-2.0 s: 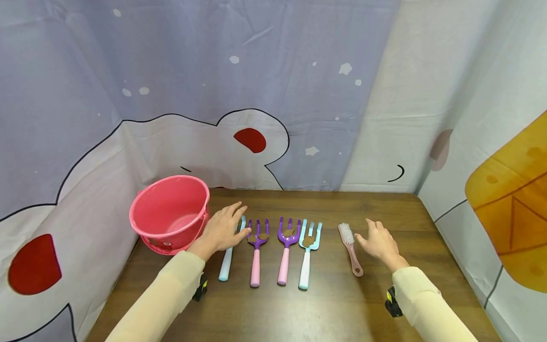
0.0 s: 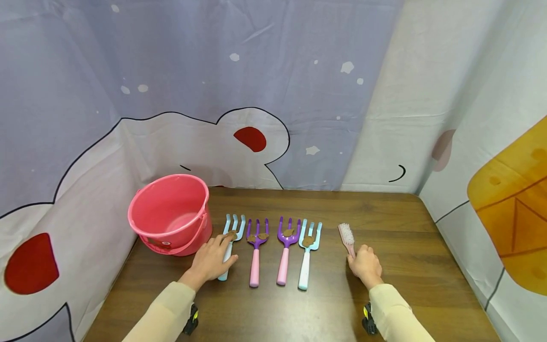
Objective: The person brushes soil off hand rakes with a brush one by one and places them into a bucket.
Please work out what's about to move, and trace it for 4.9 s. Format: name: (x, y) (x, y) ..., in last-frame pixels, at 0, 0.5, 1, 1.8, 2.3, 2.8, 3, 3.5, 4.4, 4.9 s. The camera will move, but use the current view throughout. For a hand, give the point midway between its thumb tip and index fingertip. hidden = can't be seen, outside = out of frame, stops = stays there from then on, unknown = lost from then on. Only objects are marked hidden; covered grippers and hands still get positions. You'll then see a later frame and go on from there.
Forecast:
light blue hand rake: (230, 247) (230, 247) (230, 247) (230, 247) (228, 244) (225, 243) (224, 243) (222, 242) (222, 238) (229, 235)
pink cleaning brush: (350, 248) (350, 248) (350, 248) (345, 246) (346, 245) (345, 245) (345, 245) (345, 245) (346, 244) (340, 234)
left hand: (235, 245) (231, 246) (230, 248) (227, 254) (228, 257) (221, 257) (220, 257) (216, 256) (215, 252) (222, 249)
right hand: (354, 255) (354, 256) (353, 256) (351, 256) (351, 254) (347, 254) (346, 252) (346, 253) (346, 251) (343, 242)

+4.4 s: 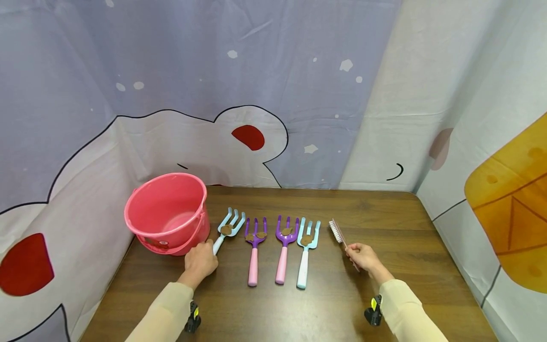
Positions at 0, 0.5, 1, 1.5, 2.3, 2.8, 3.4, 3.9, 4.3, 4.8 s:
light blue hand rake: (221, 238) (229, 235) (239, 233) (250, 235) (265, 236) (269, 239) (271, 237) stops
pink cleaning brush: (344, 242) (339, 232) (327, 226) (306, 226) (289, 230) (286, 233) (291, 231) (296, 230) stops
left hand: (213, 252) (220, 248) (228, 246) (238, 247) (253, 244) (258, 244) stops
right hand: (345, 250) (342, 240) (330, 234) (311, 234) (298, 236) (296, 237) (301, 235) (305, 234) stops

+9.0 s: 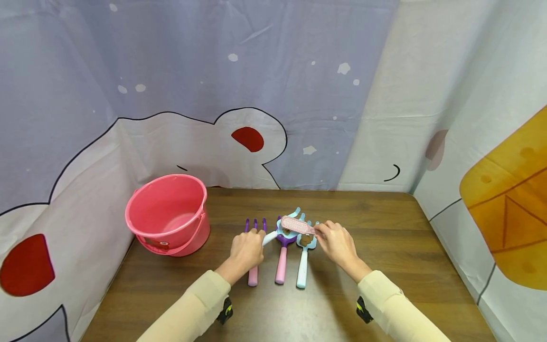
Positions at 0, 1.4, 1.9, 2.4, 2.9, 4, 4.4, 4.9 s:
pink cleaning brush: (306, 228) (317, 226) (312, 222) (294, 221) (307, 223) (331, 227) (342, 226) (337, 222)
right hand: (314, 231) (326, 229) (320, 226) (304, 226) (316, 228) (339, 231) (349, 230) (345, 228)

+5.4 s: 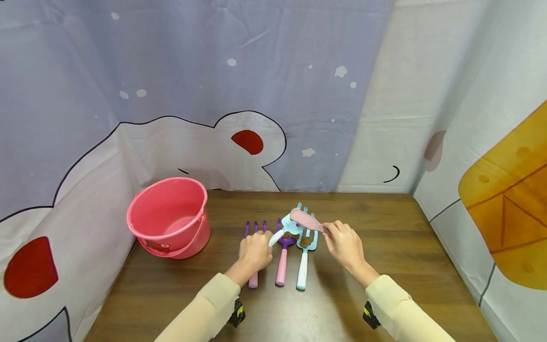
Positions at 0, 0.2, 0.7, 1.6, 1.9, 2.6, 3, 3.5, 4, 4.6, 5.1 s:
pink cleaning brush: (315, 223) (307, 226) (308, 229) (318, 221) (318, 219) (339, 214) (342, 212) (341, 210) (335, 210) (329, 210) (316, 212)
left hand: (270, 243) (272, 244) (275, 246) (273, 246) (273, 246) (269, 246) (270, 242) (274, 244) (280, 244) (284, 243) (285, 241)
right hand: (323, 229) (316, 232) (315, 234) (326, 225) (328, 222) (346, 220) (348, 219) (347, 218) (341, 218) (334, 218) (322, 218)

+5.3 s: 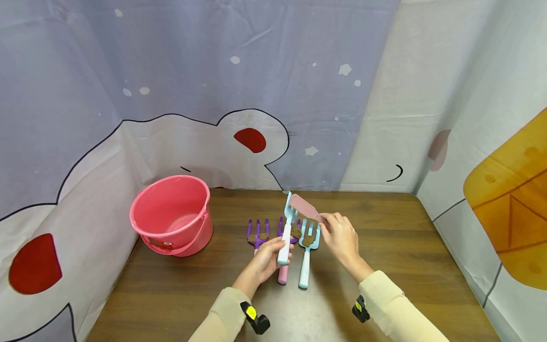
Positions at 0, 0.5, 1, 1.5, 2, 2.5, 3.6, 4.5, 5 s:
pink cleaning brush: (313, 213) (304, 219) (304, 220) (308, 218) (316, 213) (325, 209) (302, 225) (307, 222) (311, 216)
right hand: (320, 219) (312, 223) (311, 225) (315, 222) (321, 219) (330, 215) (309, 230) (313, 227) (317, 221)

